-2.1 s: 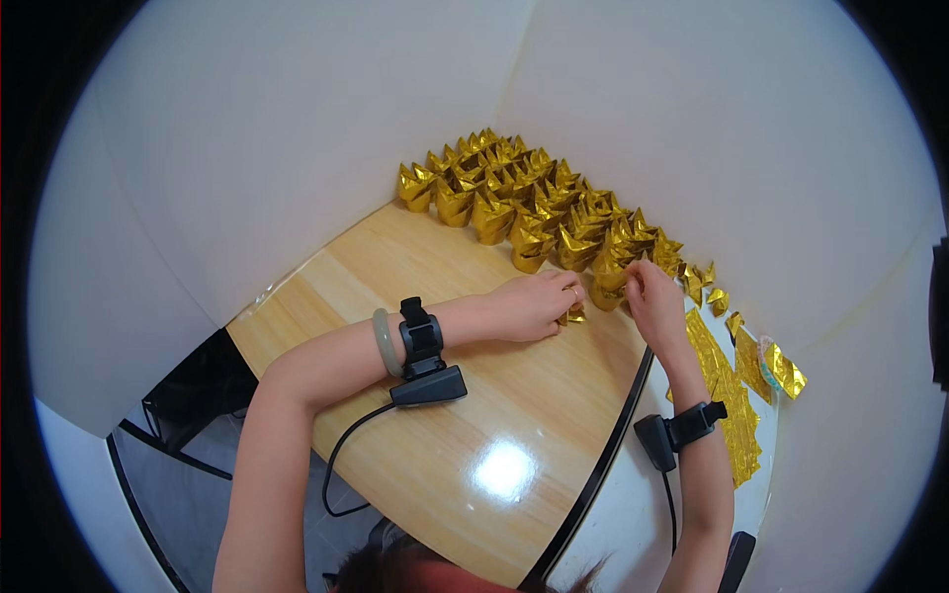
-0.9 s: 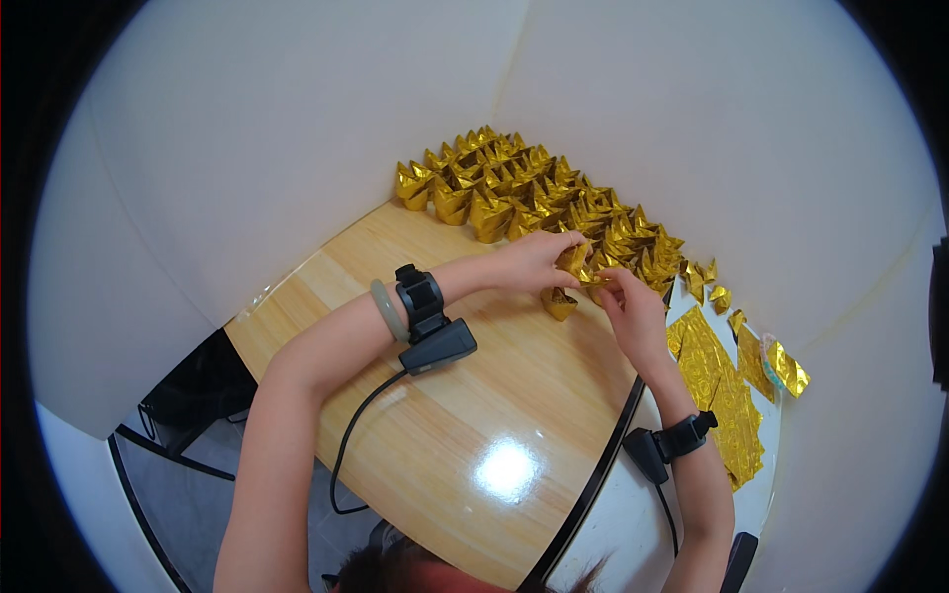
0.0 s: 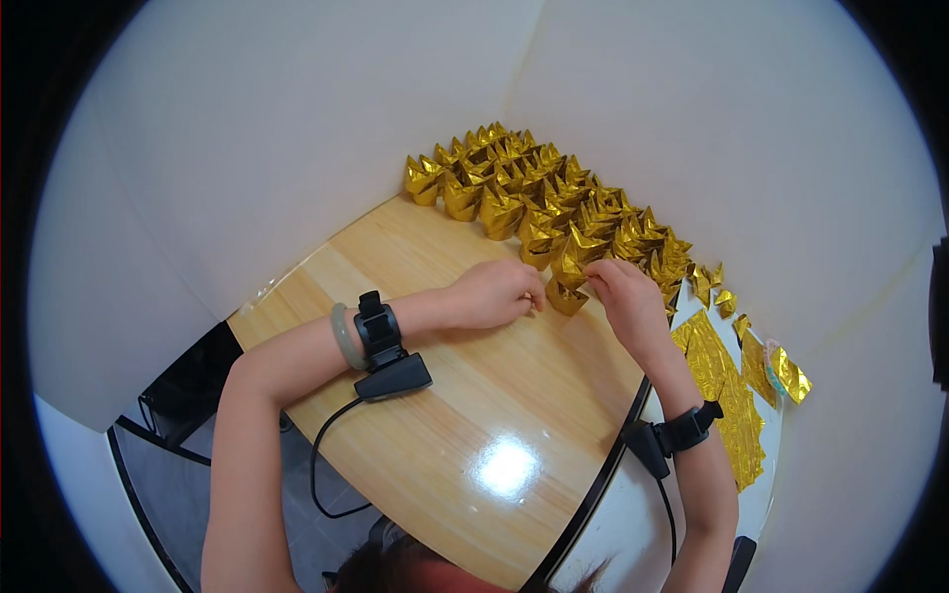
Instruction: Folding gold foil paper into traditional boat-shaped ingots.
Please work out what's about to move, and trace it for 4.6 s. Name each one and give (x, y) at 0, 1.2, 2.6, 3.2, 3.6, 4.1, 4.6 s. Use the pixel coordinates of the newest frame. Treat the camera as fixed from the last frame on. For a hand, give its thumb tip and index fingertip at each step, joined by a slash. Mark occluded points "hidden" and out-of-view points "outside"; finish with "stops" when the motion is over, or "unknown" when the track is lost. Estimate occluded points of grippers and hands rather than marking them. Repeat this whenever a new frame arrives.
gold foil ingot: (566, 294) (579, 272) stops
gold foil sheet folded into an ingot: hidden (733, 449) (564, 398) (578, 362) (588, 360) (583, 362) (572, 369)
left hand: (527, 306)/(533, 309) (555, 311)/(564, 304) (541, 383)/(558, 377) (566, 343)/(579, 294) (547, 353)/(594, 314) (546, 379)/(569, 367) (537, 390)/(567, 377)
right hand: (593, 282)/(593, 276) (714, 414)/(740, 395) (602, 436)/(616, 371) (616, 397)/(628, 351) (609, 393)/(625, 342) (597, 419)/(616, 364) (602, 418)/(597, 396)

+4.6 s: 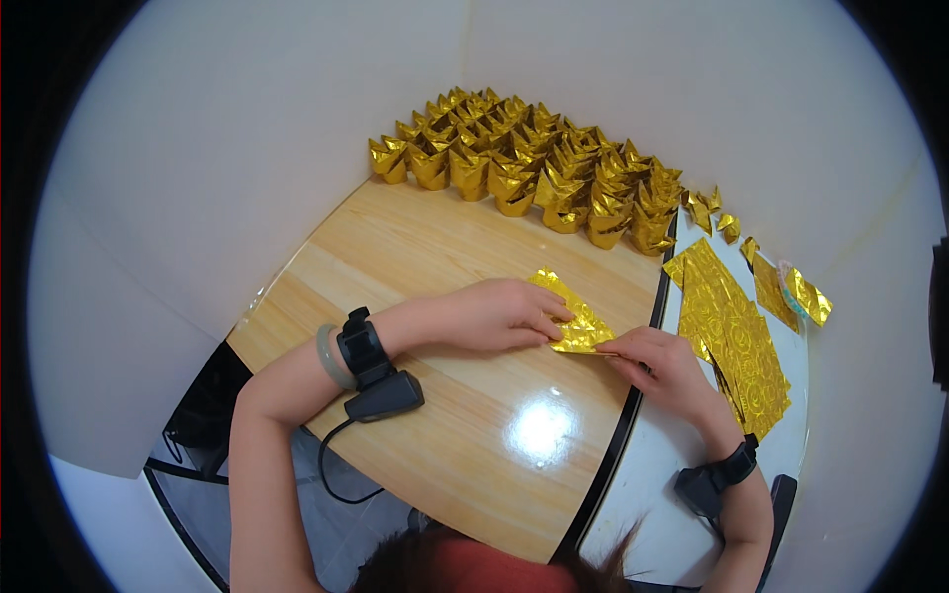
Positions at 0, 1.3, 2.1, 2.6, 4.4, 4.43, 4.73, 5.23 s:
gold foil sheet folded into an ingot: (574, 319) (578, 320) (575, 343) (578, 354) (590, 323) stops
left hand: (541, 346)/(571, 327) (547, 353)/(560, 320) (519, 350)/(555, 347) (528, 353)/(556, 340) (545, 327)/(566, 309) (546, 325)/(565, 308) (542, 351)/(571, 336) (534, 357)/(572, 335)
right hand: (614, 366)/(605, 343) (557, 472)/(557, 376) (632, 348)/(625, 307) (629, 384)/(610, 357) (623, 340)/(622, 328) (626, 339)/(623, 328) (604, 361)/(606, 321) (604, 383)/(635, 306)

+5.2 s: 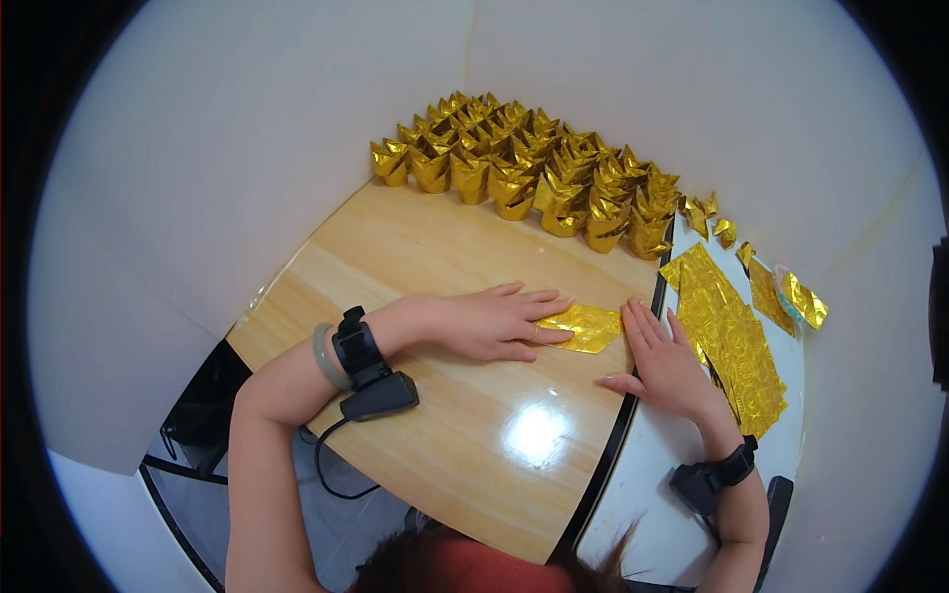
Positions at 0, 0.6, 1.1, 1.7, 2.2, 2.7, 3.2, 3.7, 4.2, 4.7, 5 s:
gold foil sheet folded into an ingot: (581, 328) (573, 327) (572, 323) (573, 334) (574, 334) (571, 338) (572, 350) (569, 352) (578, 349) (580, 350) (582, 342)
left hand: (531, 359)/(568, 337) (528, 358)/(557, 339) (531, 354)/(538, 335) (544, 360)/(550, 333) (554, 352)/(549, 342) (557, 327)/(551, 321) (556, 335)/(561, 324) (560, 366)/(564, 347) (556, 370)/(566, 349) (543, 344)/(564, 340) (539, 371)/(565, 366)
right hand: (600, 385)/(631, 308) (581, 380)/(618, 309) (582, 355)/(618, 292) (591, 363)/(589, 339) (588, 360)/(587, 344) (597, 339)/(601, 336) (596, 347)/(595, 333) (564, 430)/(587, 331) (585, 418)/(596, 332) (610, 382)/(605, 333) (622, 378)/(615, 342)

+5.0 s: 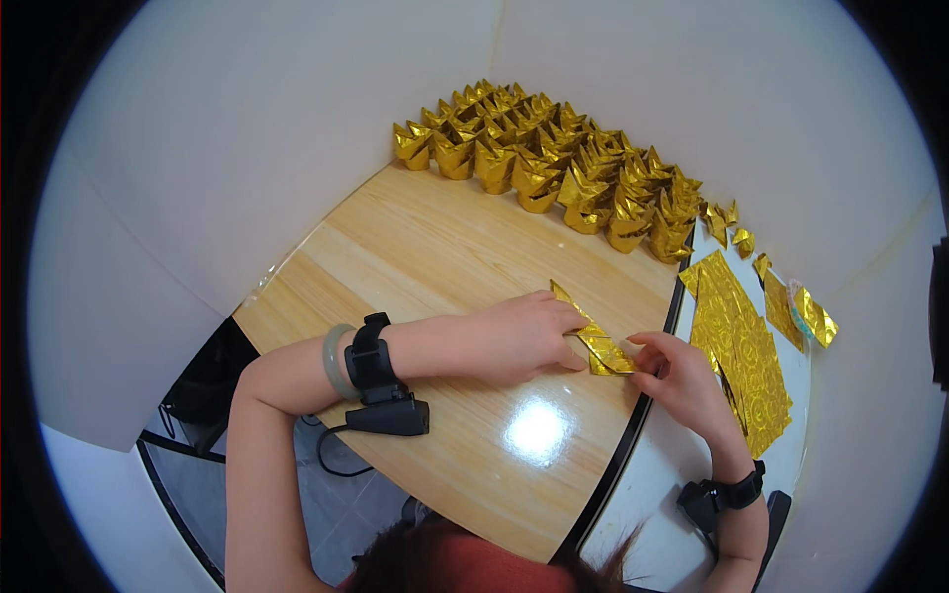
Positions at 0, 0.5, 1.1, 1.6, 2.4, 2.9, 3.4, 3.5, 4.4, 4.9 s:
left hand: (554, 369)/(580, 366) (567, 366)/(585, 350) (572, 361)/(592, 337) (583, 339)/(588, 331) (580, 358)/(591, 351) (589, 356)/(599, 336) (604, 340)/(604, 326) (599, 340)/(598, 328) (564, 351)/(582, 347) (562, 358)/(583, 340)
right hand: (636, 381)/(631, 345) (627, 365)/(630, 320) (617, 358)/(620, 325) (625, 354)/(625, 327) (615, 364)/(623, 341) (606, 359)/(627, 335) (601, 354)/(625, 322) (604, 361)/(615, 333) (636, 358)/(625, 341) (632, 343)/(637, 308)

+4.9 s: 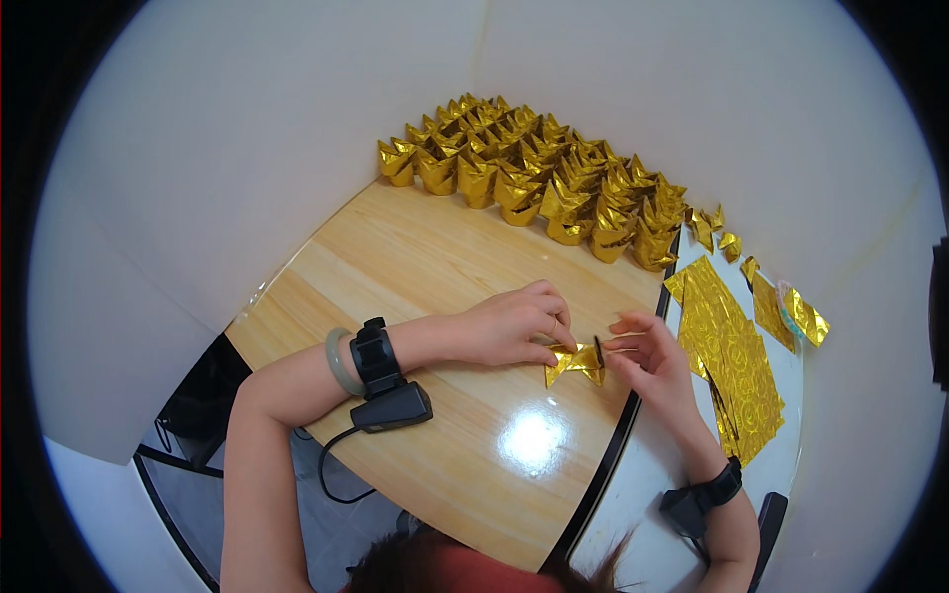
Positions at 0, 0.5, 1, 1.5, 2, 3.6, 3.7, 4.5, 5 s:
gold foil sheet folded into an ingot: (577, 360) (571, 360) (573, 359) (571, 358) (568, 358) (600, 337) (598, 335) (600, 361) (603, 360)
left hand: (549, 369)/(569, 351) (548, 366)/(561, 353) (545, 364)/(559, 353) (544, 365)/(560, 342) (543, 363)/(559, 344) (579, 333)/(584, 328) (579, 326)/(584, 321) (584, 341)/(594, 329) (583, 331)/(595, 339)
right hand: (618, 352)/(622, 317) (608, 382)/(584, 358) (602, 379)/(603, 359) (597, 371)/(591, 347) (584, 385)/(584, 367) (616, 336)/(606, 337) (627, 327)/(610, 326) (620, 342)/(596, 344) (623, 337)/(597, 340)

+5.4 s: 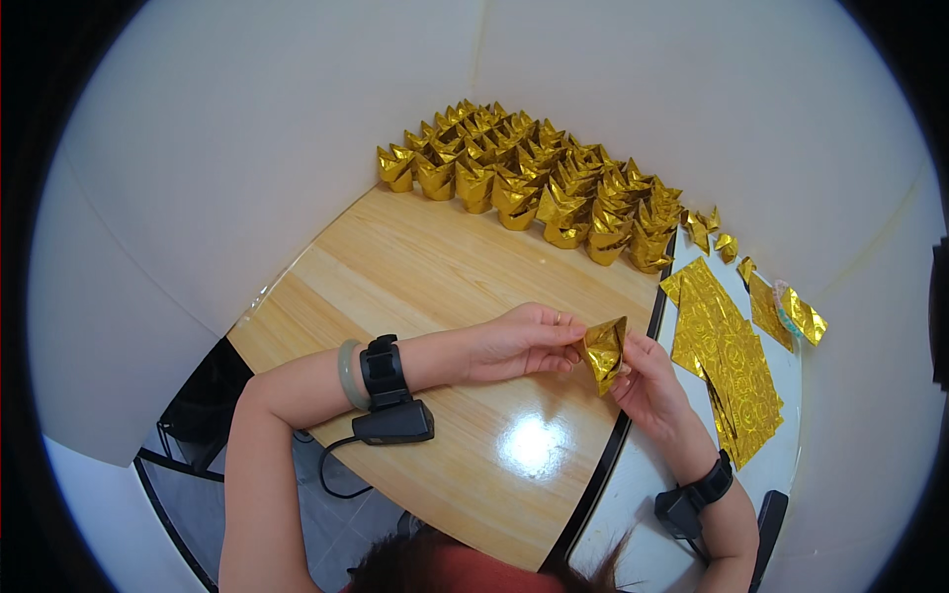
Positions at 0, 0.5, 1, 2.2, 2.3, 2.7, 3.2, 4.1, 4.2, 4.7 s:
gold foil sheet folded into an ingot: (605, 351) (600, 376) (584, 387) (643, 278) stops
gold foil sheet with tan back: hidden hidden hidden hidden hidden hidden (737, 394) (704, 397) (677, 391) (579, 372)
left hand: (576, 326)/(589, 340) (575, 381)/(599, 352) (555, 397)/(569, 381) (551, 376)/(568, 357) (551, 373)/(567, 358) (551, 373)/(566, 359) (550, 373)/(565, 358) (559, 349)/(581, 315) (558, 326)/(577, 285) (550, 377)/(573, 357)
right hand: (621, 330)/(605, 333) (603, 360)/(589, 357) (611, 405)/(612, 375) (663, 288)/(662, 285) (661, 286)/(660, 282) (676, 284)/(678, 265) (719, 398)/(746, 388) (722, 412)/(718, 404) (709, 396)/(703, 383) (608, 328)/(603, 304)

